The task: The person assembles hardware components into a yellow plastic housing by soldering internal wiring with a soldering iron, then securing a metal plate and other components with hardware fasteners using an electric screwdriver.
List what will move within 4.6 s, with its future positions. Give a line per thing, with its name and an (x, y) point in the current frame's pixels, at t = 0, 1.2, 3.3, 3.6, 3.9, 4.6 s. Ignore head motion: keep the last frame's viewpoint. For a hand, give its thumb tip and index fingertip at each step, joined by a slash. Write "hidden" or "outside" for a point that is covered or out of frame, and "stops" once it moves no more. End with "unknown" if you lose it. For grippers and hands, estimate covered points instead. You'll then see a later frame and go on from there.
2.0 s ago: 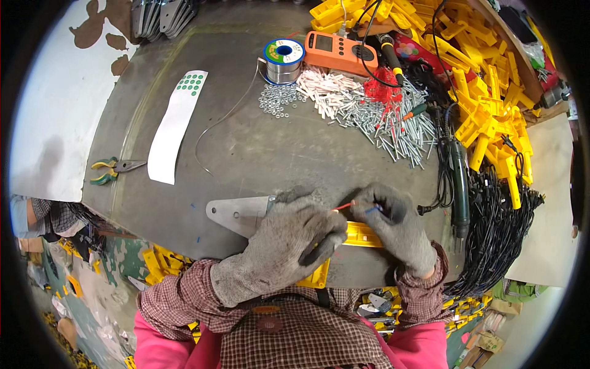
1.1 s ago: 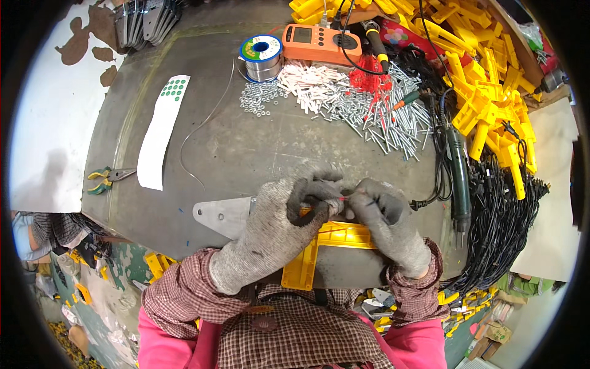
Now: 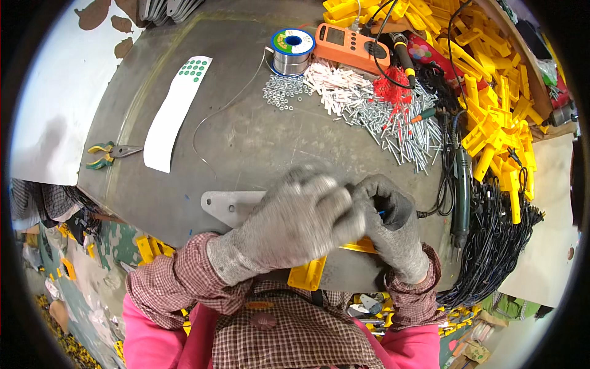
yellow housing base with metal plate: (312, 263) (312, 263) (364, 236) (312, 229) stops
left hand: (341, 218)/(350, 215) (349, 218)/(359, 175) (323, 258)/(346, 239) (336, 231)/(349, 210) (342, 226)/(345, 204) (334, 220)/(342, 205)
right hand: (356, 212)/(355, 203) (362, 223)/(364, 203) (363, 215)/(357, 193) (388, 239)/(386, 219) (376, 205)/(373, 193) (354, 216)/(357, 209)

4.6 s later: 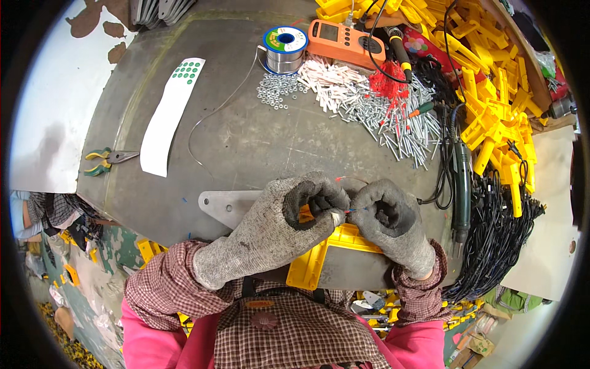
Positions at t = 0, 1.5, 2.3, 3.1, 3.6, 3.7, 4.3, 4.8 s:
black and yellow soldering iron: (401, 53) (401, 53) (401, 53) (475, 103) (421, 134) (422, 134) (426, 135) (429, 142)
solder wire strand: (194, 129) (194, 129) (194, 129) (280, 122) (296, 138) (296, 139) (296, 139) (291, 154)
black power cord: (439, 194) (428, 196) (435, 195) (405, 207) stops
left hand: (333, 219)/(340, 204) (338, 216)/(347, 182) (318, 237)/(347, 212) (306, 168)/(321, 164) (324, 181)/(334, 168) (332, 180)/(338, 172) (333, 181)/(342, 176) (321, 211)/(345, 190)
right hand: (353, 215)/(356, 207) (353, 220)/(358, 203) (350, 219)/(349, 213) (467, 95)/(475, 85) (441, 108)/(425, 113) (440, 108)/(426, 114) (447, 107)/(430, 111) (447, 110)/(430, 114)

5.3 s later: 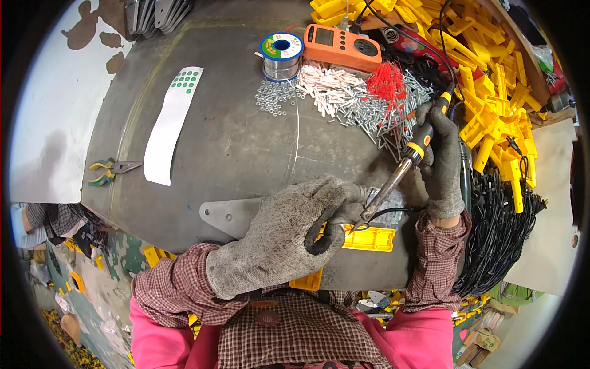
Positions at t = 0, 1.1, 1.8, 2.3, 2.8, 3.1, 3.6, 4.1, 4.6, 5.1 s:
yellow housing base with metal plate: (323, 235) (323, 235) (323, 235) (330, 242) (329, 236) (322, 233) (311, 229) (300, 200) (307, 199) (300, 198)
black and yellow soldering iron: (418, 148) (482, 122) (398, 53) stops
solder wire strand: (295, 161) hidden (203, 151) stops
small green and orange screwdriver: (415, 113) (415, 113) (415, 113) (415, 113) (415, 113) (415, 113) (419, 111) (451, 187) (382, 207) (403, 159)
white insulating sleeve: hidden hidden hidden (360, 216) (355, 189) (355, 195) (341, 175) stops
white insulating sleeve: hidden hidden hidden (354, 222) (335, 230) (324, 235) hidden hidden hidden hidden
left hand: (331, 224)/(352, 195) (190, 150)/(211, 139) (370, 219)/(372, 204) (327, 235)/(328, 218) (311, 251)/(326, 231) (308, 245)/(321, 229) (297, 256)/(309, 238) (292, 241)/(303, 216) (300, 251)/(317, 228) (331, 220)/(342, 178)
right hand: (436, 113)/(418, 120) (503, 125)/(490, 113) (400, 197)/(398, 190) (368, 227)/(359, 221) (365, 187)/(363, 191) (360, 192)/(363, 195) (427, 128)/(423, 114) (446, 197)/(445, 177) (327, 217)/(339, 200) (309, 200)/(325, 196)

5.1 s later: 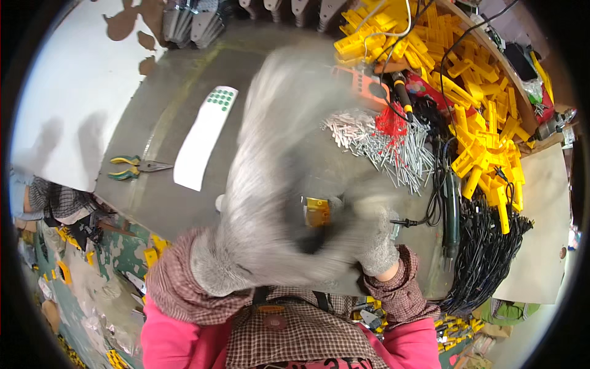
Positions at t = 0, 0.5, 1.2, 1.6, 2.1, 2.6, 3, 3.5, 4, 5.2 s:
yellow housing base with metal plate: (316, 212) (309, 215) (295, 242) (304, 220) (320, 218) (303, 215) (303, 211) (305, 207) (304, 209) (300, 216)
black power cord: (430, 214) (430, 214) (386, 233) (410, 216) (430, 187) (425, 184) (413, 193) (411, 189) (415, 194) (426, 201)
small green and orange screwdriver: (401, 184) (412, 157) stops
left hand: (343, 231)/(354, 196) (259, 227)/(273, 198) (273, 255)/(272, 221) (297, 259)/(306, 242) (333, 251)/(335, 204) (292, 248)/(308, 229) (301, 248)/(328, 231) (308, 242)/(321, 224) (305, 262)/(312, 231) (304, 279)/(309, 245)
right hand: (324, 214)/(337, 212) (392, 217)/(406, 184) (384, 248)/(392, 218) (404, 225)/(409, 215) (399, 227)/(396, 209) (379, 223)/(377, 211) (338, 227)/(332, 207) (328, 222)/(322, 202) (327, 218)/(322, 199) (480, 174)/(488, 175)

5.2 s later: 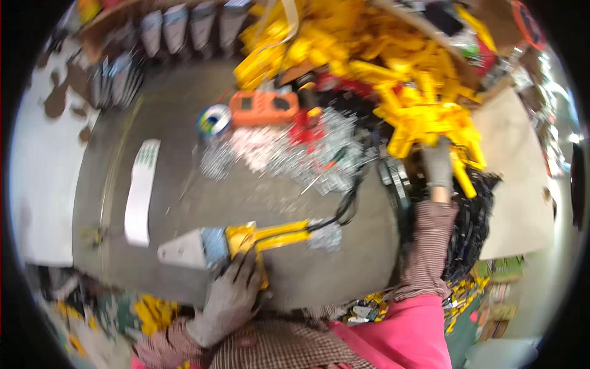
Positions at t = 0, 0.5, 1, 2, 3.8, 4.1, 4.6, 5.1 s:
yellow housing base with metal plate: (242, 242) (244, 240) (248, 238) (231, 249) (222, 240) stops
yellow housing cover: (426, 138) (327, 245) (367, 229) (254, 245) (240, 243) (240, 247) (240, 247) (247, 263)
left hand: (262, 297)/(253, 266) (264, 292)/(256, 263) (260, 290)/(255, 263) (285, 289)/(274, 233) (230, 296)/(243, 281) (241, 242)/(248, 223) (260, 174)/(266, 156) (294, 233)/(307, 215)
right hand: (420, 144)/(431, 142) (322, 233)/(313, 217) (333, 214)/(326, 204) (279, 211)/(283, 208) (272, 288)/(262, 281) (293, 197)/(290, 186) (289, 151)/(293, 139) (298, 243)/(298, 233)

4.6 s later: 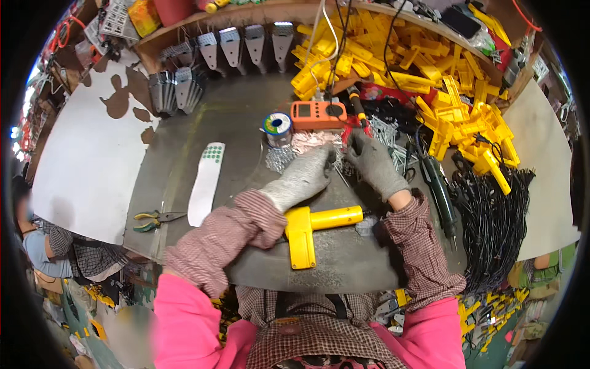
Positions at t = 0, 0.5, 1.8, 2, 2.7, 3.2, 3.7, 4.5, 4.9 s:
yellow housing base with metal plate: (288, 226) (288, 226) (287, 229) (288, 229) (286, 227) (281, 232) (284, 239) (291, 232) (283, 224)
yellow housing cover: (302, 226) (306, 245) (307, 231) (307, 230) (305, 230) (301, 233) (304, 239) (309, 237) (302, 226)
dark green electric screwdriver: (439, 194) (439, 194) (439, 194) (439, 194) (439, 194) (439, 194) (439, 194) (460, 185) (440, 178)
silver screw: hidden hidden hidden hidden (372, 252) (316, 233) hidden hidden hidden
left hand: (324, 172)/(329, 157) (351, 223)/(363, 208) (300, 212)/(306, 205) (298, 213)/(308, 206) (332, 185)/(336, 178) (321, 204)/(336, 191) (320, 218)/(333, 206) (333, 227)/(323, 214) (287, 182)/(300, 173)
right hand: (349, 153)/(353, 142) (354, 233)/(355, 223) (353, 236)/(351, 215) (353, 237)/(352, 217) (376, 258)/(375, 248) (331, 251)/(327, 236) (334, 242)/(327, 230) (458, 198)/(465, 186) (486, 177)/(449, 130)

